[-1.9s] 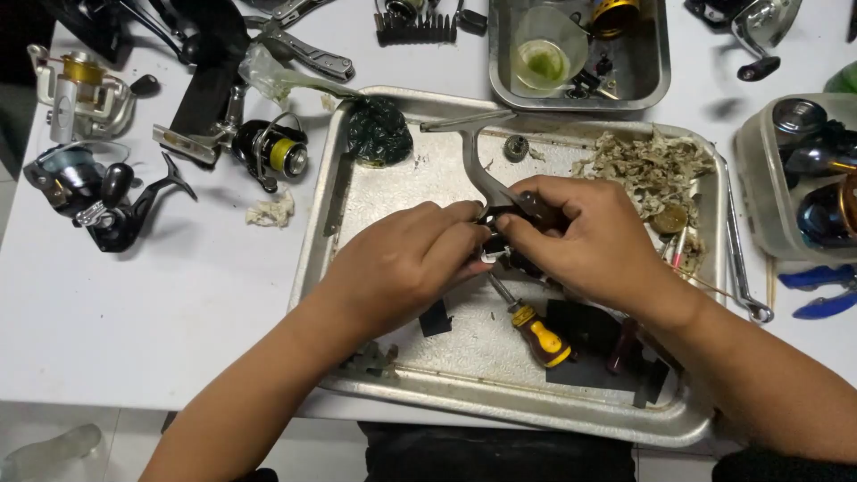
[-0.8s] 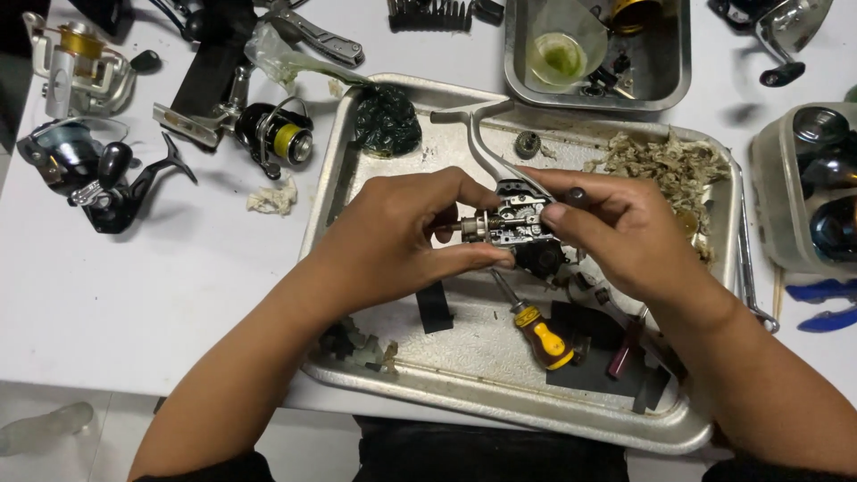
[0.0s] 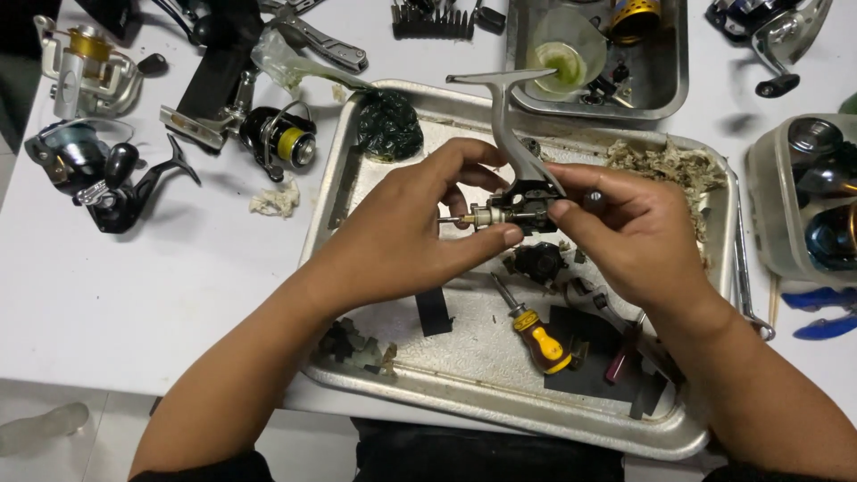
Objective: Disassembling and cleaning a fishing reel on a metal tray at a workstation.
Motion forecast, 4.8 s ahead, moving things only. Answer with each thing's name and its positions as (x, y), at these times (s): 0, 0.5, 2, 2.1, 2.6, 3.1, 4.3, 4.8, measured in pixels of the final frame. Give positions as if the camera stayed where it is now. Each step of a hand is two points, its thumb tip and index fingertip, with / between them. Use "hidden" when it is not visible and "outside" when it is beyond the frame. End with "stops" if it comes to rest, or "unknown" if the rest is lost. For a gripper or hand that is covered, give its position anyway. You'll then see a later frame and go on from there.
spinning reel body with silver foot: (525, 198) (519, 195) (524, 196) (523, 193) (522, 208) (504, 219) (441, 198) (433, 192)
long thin screwdriver with dark handle: (595, 201) (582, 217) (614, 219) (613, 216) (598, 189) (566, 192) (686, 76) hidden
left hand: (517, 238)/(507, 166) (515, 205)/(525, 214) (515, 207)/(523, 209) (512, 201)/(526, 191) (508, 216)/(485, 245) (501, 193)/(531, 142) (430, 158)/(477, 157) (426, 156)/(467, 143)
right hand: (551, 207)/(544, 169) (546, 206)/(542, 172) (539, 207)/(540, 176) (546, 208)/(537, 167) (550, 201)/(534, 180) (537, 208)/(519, 187) (843, 144)/(800, 96) unknown

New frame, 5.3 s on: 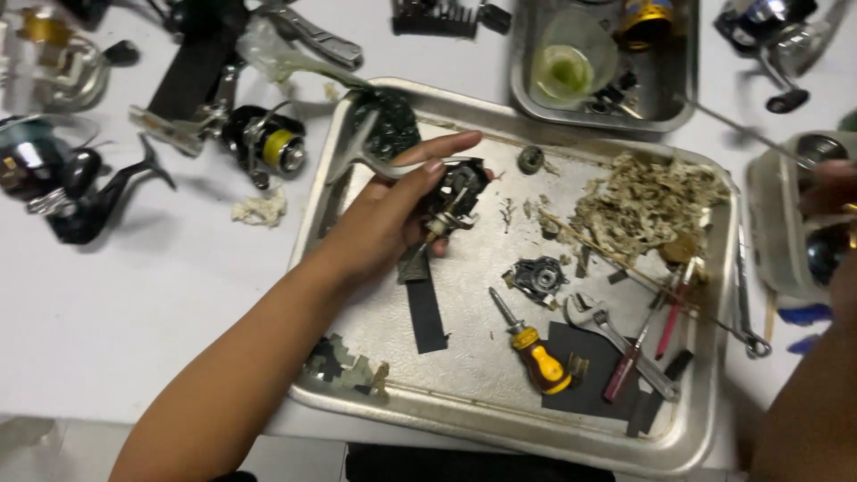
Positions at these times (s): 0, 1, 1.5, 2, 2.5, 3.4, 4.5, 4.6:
spinning reel body with silver foot: (447, 190) (451, 188) (452, 191) (439, 165) (422, 143) (445, 165) (443, 171) (447, 178)
long thin screwdriver with dark handle: hidden (650, 236) (600, 228) (600, 228) (600, 228) hidden hidden hidden
left hand: (443, 166)/(478, 141) (440, 157)/(474, 134) (439, 157)/(473, 134) (418, 155)/(451, 108) (413, 173)/(413, 92) (463, 207)/(412, 83) (469, 212)/(435, 111) (473, 218)/(438, 114)

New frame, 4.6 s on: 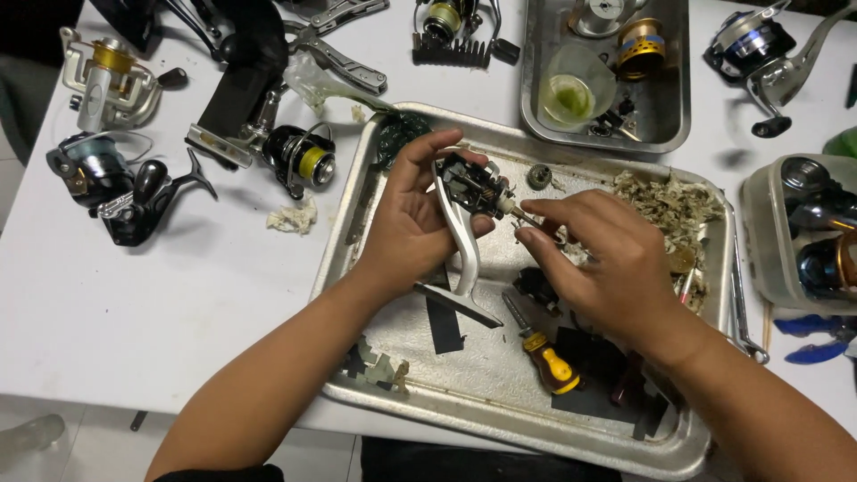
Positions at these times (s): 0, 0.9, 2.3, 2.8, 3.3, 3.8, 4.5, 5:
spinning reel body with silver foot: (466, 190) (471, 201) (481, 197) (480, 193) (478, 192) (481, 193) stops
left hand: (489, 225)/(460, 135) (499, 235)/(472, 148) (499, 241)/(477, 157) (496, 234)/(479, 145) (495, 234)/(479, 145) (494, 232)/(485, 147) (478, 194)/(500, 181) (485, 210)/(492, 157)
right hand: (519, 235)/(524, 211) (524, 220)/(529, 217) (519, 236)/(528, 232) (519, 235)/(519, 233) (523, 232)/(515, 240) (521, 246)/(517, 241) (525, 231)/(517, 200) (521, 232)/(514, 217)

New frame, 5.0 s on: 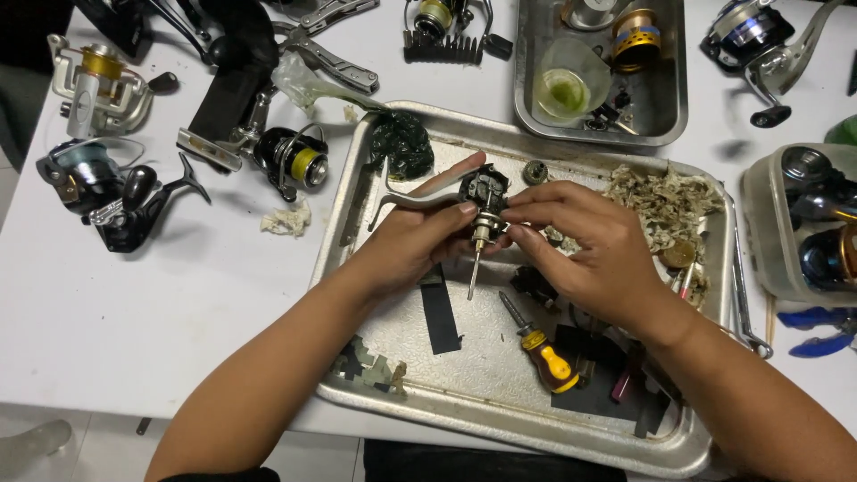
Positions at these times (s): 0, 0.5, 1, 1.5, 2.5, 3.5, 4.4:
spinning reel body with silver foot: (478, 197) (489, 200) (495, 209) (491, 203) (501, 204) (508, 207) (514, 216)
left hand: (476, 210)/(484, 156) (481, 214)/(492, 224) (492, 226)/(508, 179) (484, 220)/(495, 186) (461, 202)/(481, 181) (495, 250)/(501, 173) (490, 264)/(508, 174)
right hand: (514, 233)/(506, 217) (514, 227)/(517, 211) (512, 237)/(517, 171) (525, 228)/(526, 162) (531, 215)/(526, 196) (498, 226)/(493, 167) (509, 232)/(508, 170)

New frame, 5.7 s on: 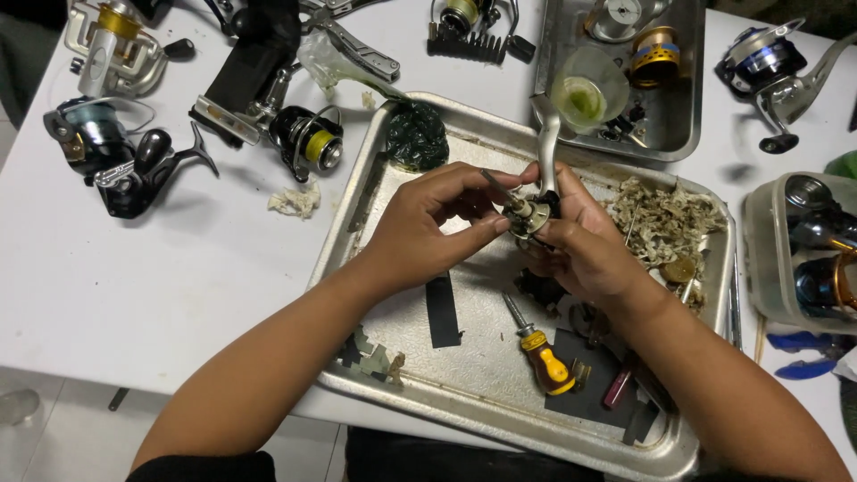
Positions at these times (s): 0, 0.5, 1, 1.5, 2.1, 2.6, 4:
spinning reel body with silver foot: (537, 209) (544, 203) (556, 206) (552, 208) (543, 216) stops
left hand: (509, 221)/(517, 180) (503, 219)/(505, 169) (480, 193)/(481, 194) (489, 204)/(497, 191) (493, 217)/(492, 211) (491, 219)/(491, 212) (489, 224)/(491, 217)
right hand: (538, 232)/(525, 179) (537, 230)/(534, 173) (538, 220)/(549, 159) (537, 224)/(552, 169) (528, 240)/(541, 188) stops

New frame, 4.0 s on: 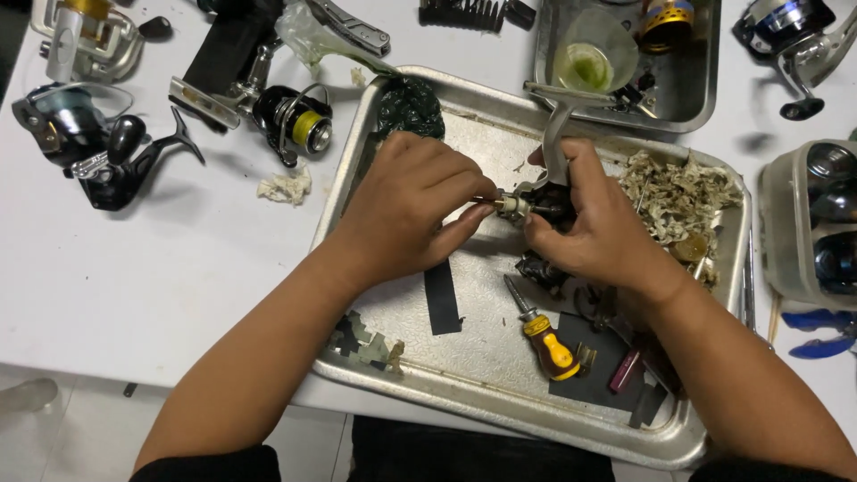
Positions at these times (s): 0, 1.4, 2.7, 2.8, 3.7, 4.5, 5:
left hand: (489, 205)/(491, 198) (500, 225)/(513, 163) (501, 216)/(505, 146) (502, 215)/(506, 146) (507, 219)/(503, 153) (504, 218)/(508, 152) (503, 207)/(509, 175)
right hand: (532, 216)/(542, 160) (529, 213)/(518, 146) (540, 213)/(520, 170) (542, 216)/(520, 173) (540, 220)/(512, 174) (545, 222)/(510, 149) (555, 211)/(519, 167)

